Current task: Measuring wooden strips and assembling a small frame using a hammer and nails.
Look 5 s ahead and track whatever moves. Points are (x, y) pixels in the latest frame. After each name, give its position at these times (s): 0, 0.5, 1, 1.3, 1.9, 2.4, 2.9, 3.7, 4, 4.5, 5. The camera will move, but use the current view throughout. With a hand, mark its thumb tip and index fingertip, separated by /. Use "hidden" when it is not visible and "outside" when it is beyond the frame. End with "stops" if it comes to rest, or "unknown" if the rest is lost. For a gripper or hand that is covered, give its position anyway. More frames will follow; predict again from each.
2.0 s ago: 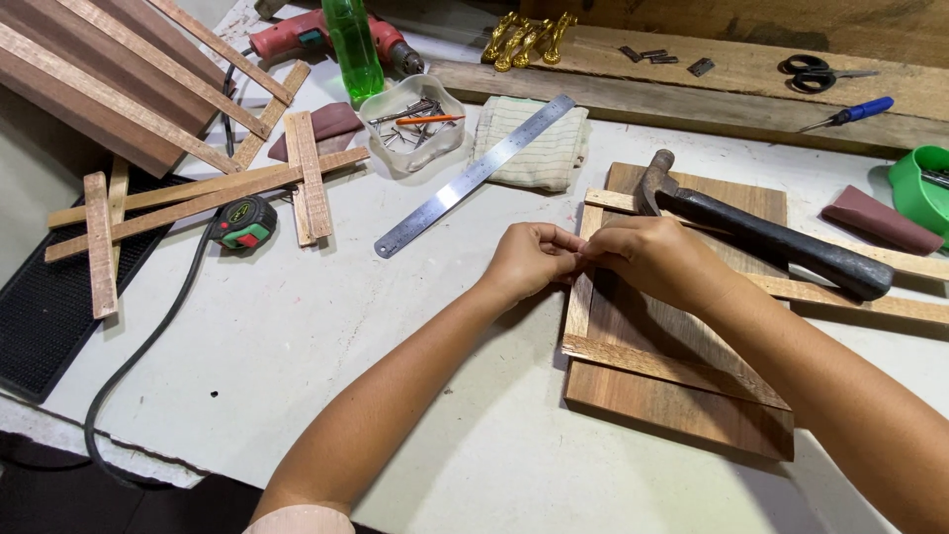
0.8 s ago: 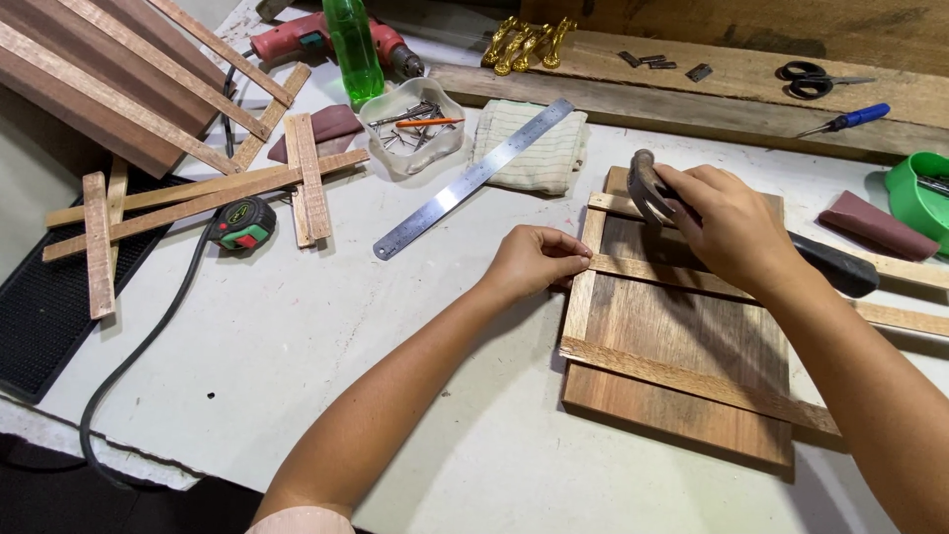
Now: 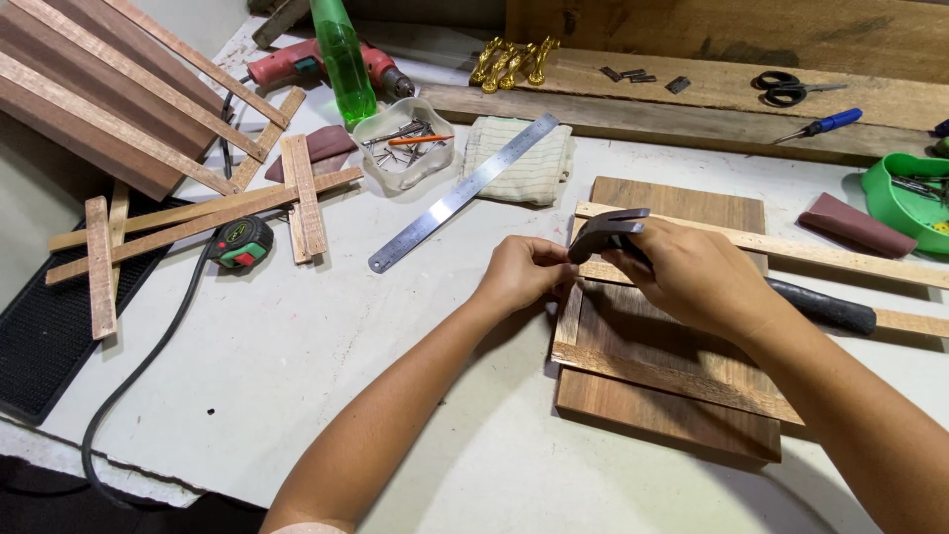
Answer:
claw hammer with black handle: (712, 271) (726, 272) (733, 283) (724, 276) (727, 286) (734, 288) (721, 290) (705, 294) (711, 288) (716, 289) (714, 298)
three-slat wooden frame: (734, 298) (757, 297) (770, 299) (765, 300) (760, 297) (766, 295) (766, 293) (761, 286) stops
left hand: (574, 269)/(575, 266) (575, 269)/(577, 264) (581, 270)/(579, 265) (581, 269)/(580, 264) (578, 267)/(579, 263) (581, 266)/(582, 261) (580, 266)/(584, 262) (577, 265)/(581, 262) (579, 269)/(576, 253) (578, 264)/(575, 249) (575, 263)/(574, 244)
right hand: (612, 257)/(627, 242) (626, 248)/(646, 231) (619, 260)/(644, 238) (627, 249)/(657, 242) (619, 260)/(631, 242) (621, 257)/(631, 242) (625, 255)/(631, 233) (622, 266)/(638, 249) (634, 255)/(646, 241) (630, 254)/(638, 235) (620, 265)/(636, 249)

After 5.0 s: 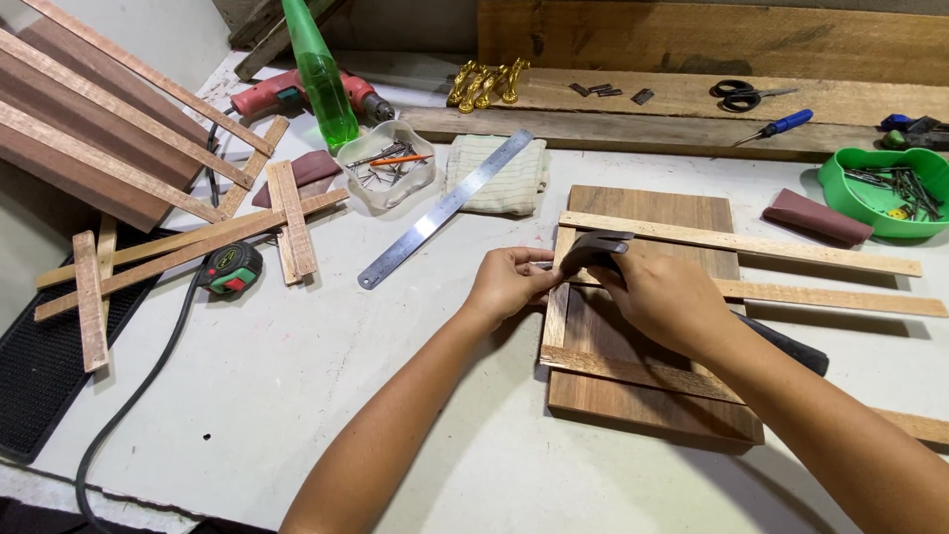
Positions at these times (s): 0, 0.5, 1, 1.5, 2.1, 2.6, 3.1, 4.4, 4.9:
claw hammer with black handle: (685, 300) (685, 297) (690, 295) (681, 289) (691, 295) (685, 298) (689, 300) (683, 300) (754, 300)
left hand: (556, 276)/(554, 258) (557, 274)/(557, 259) (556, 274)/(555, 259) (556, 276)/(556, 259) (554, 271)/(557, 258) (553, 271)/(555, 259) (553, 273)/(554, 259) (551, 271)/(555, 259) (580, 264)/(566, 219)
right hand: (597, 275)/(611, 259) (596, 273)/(606, 258) (596, 272)/(613, 262) (595, 260)/(619, 254) (591, 266)/(602, 256) (584, 277)/(595, 264) (587, 274)/(603, 263) (584, 277)/(596, 263) (647, 276)/(661, 247)

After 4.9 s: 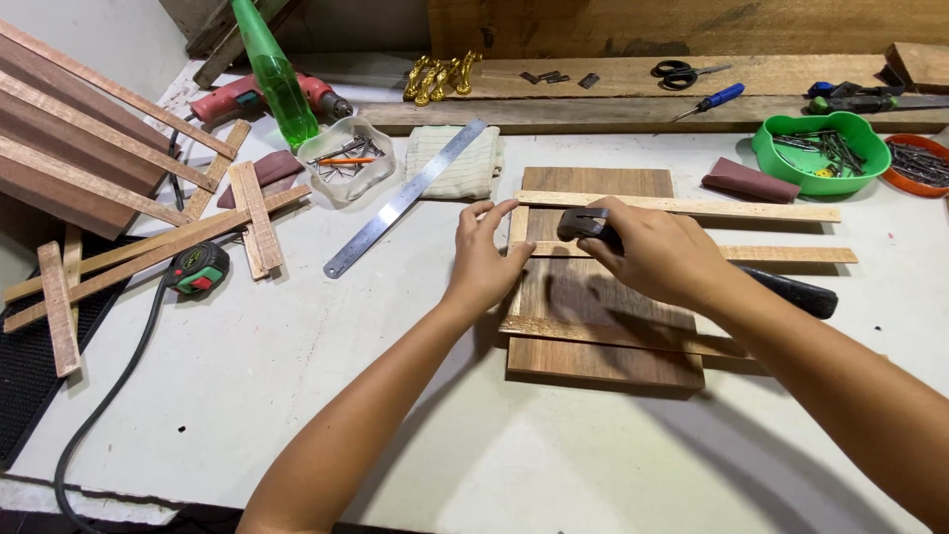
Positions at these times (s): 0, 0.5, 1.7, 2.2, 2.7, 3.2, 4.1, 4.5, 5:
claw hammer with black handle: (685, 261) (652, 250) (396, 252) (388, 263) stops
three-slat wooden frame: (675, 251) (655, 261) (655, 261) (659, 264) (669, 273) (613, 254) (589, 247) (594, 241) (592, 215)
left hand: (530, 244)/(513, 202) (531, 212)/(536, 211) (425, 275)/(417, 230) (526, 276)/(520, 242) (520, 262)/(499, 221) (467, 239)/(464, 211) (451, 224)/(453, 210) (456, 219)/(454, 198) (449, 198)/(447, 182)
right hand: (585, 247)/(598, 219) (565, 262)/(552, 220) (427, 266)/(407, 246) (589, 273)/(579, 249) (594, 274)/(585, 256) (549, 258)/(534, 239) (581, 215)/(569, 193) (579, 254)/(584, 232) (589, 221)/(589, 204)

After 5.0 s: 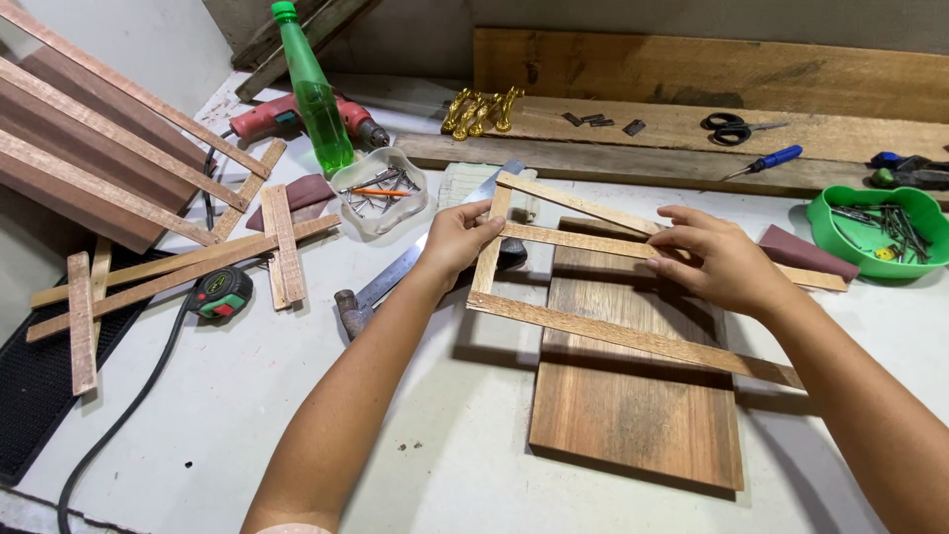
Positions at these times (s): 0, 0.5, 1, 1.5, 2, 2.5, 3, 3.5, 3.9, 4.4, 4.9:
three-slat wooden frame: (652, 254) (633, 208) (617, 201) (607, 185) (616, 196) (615, 203) (616, 209) (624, 208) stops
blue-handled screwdriver: (767, 162) (767, 162) (767, 162) (767, 162) (777, 164) (774, 160) (763, 145) (764, 137) (776, 138) stops
left hand: (503, 221)/(501, 204) (499, 183)/(495, 170) (494, 190)/(493, 176) (486, 191)/(482, 177) (487, 190)/(478, 167) (488, 190)/(481, 169) (488, 191)/(481, 170) (500, 189)/(491, 157) (600, 246)/(605, 212) (891, 361)/(914, 330) outside
right hand: (654, 262)/(654, 244) (628, 218)/(632, 203) (617, 206)/(619, 194) (607, 195)/(614, 174) (615, 207)/(625, 193) (611, 209)/(626, 199) (614, 212)/(629, 204) (635, 225)/(639, 198) (702, 288)/(707, 259) outside outside

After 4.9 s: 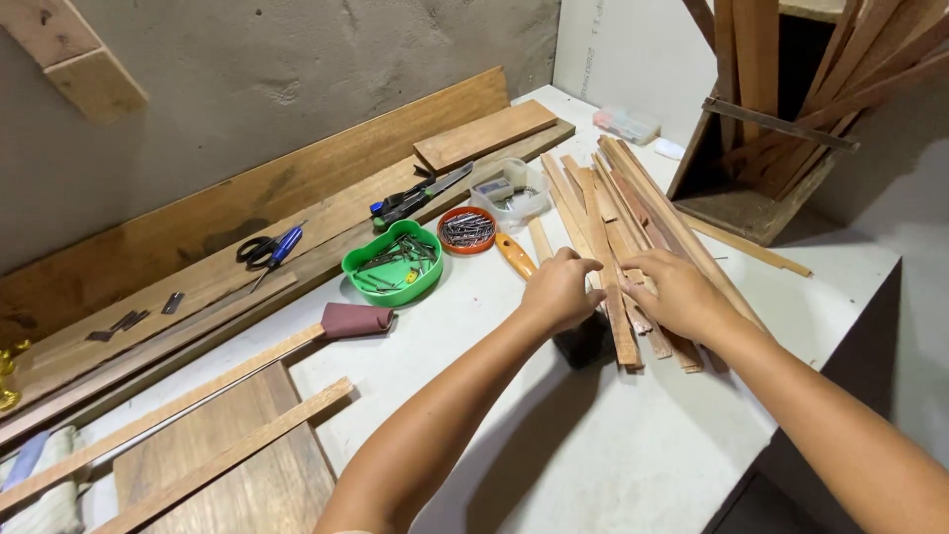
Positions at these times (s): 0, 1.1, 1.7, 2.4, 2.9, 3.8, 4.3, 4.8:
short light wooden strip: hidden hidden hidden (622, 231) (610, 229) (596, 241) (550, 297) (369, 420)
left hand: (603, 296)/(600, 267) (593, 254)/(594, 215) (591, 257)/(603, 212) (608, 262)/(601, 247) (606, 251)/(584, 206) (593, 263)/(559, 269) (528, 306)/(511, 300) (353, 443)/(355, 416)
right hand: (624, 286)/(626, 265) (618, 258)/(620, 219) (636, 248)/(628, 238) (640, 254)/(643, 234) (636, 261)/(627, 251) (644, 233)/(642, 212) (557, 305)/(547, 286) (402, 415)/(382, 395)

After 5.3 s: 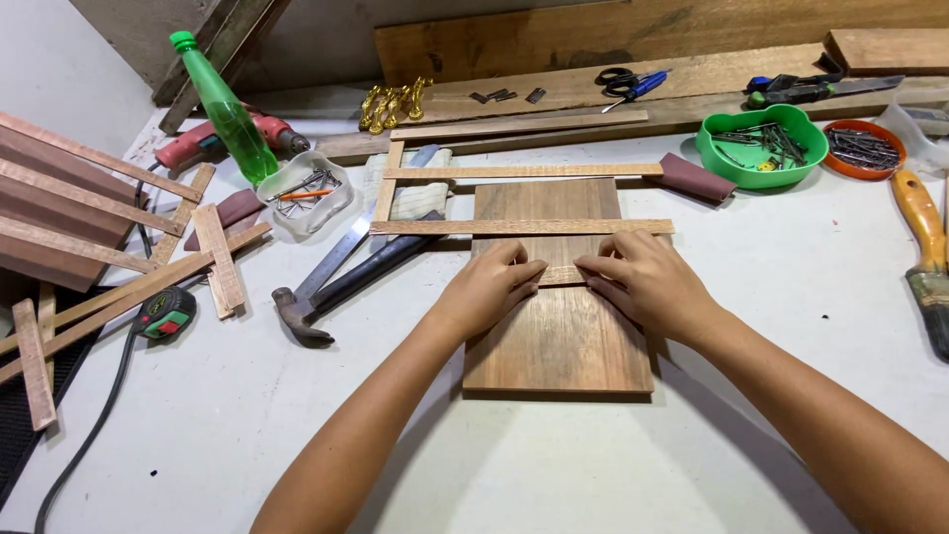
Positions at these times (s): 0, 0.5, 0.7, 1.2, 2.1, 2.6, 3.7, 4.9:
folded maroon sandpaper: (695, 179) (695, 179) (695, 179) (685, 177) (726, 157) (637, 232) (640, 252) (660, 266)
left hand: (539, 287)/(543, 269) (586, 254)/(593, 216) (628, 216)/(644, 177) (665, 212)/(681, 164) (708, 180)/(738, 122) (616, 245)/(623, 205) (553, 276)/(552, 275) (545, 280)/(549, 282)
right hand: (587, 286)/(582, 263) (623, 250)/(613, 212) (664, 205)/(661, 171) (681, 188)/(693, 159) (717, 175)/(740, 129) (651, 247)/(636, 213) (640, 264)/(641, 245) (664, 276)/(666, 262)

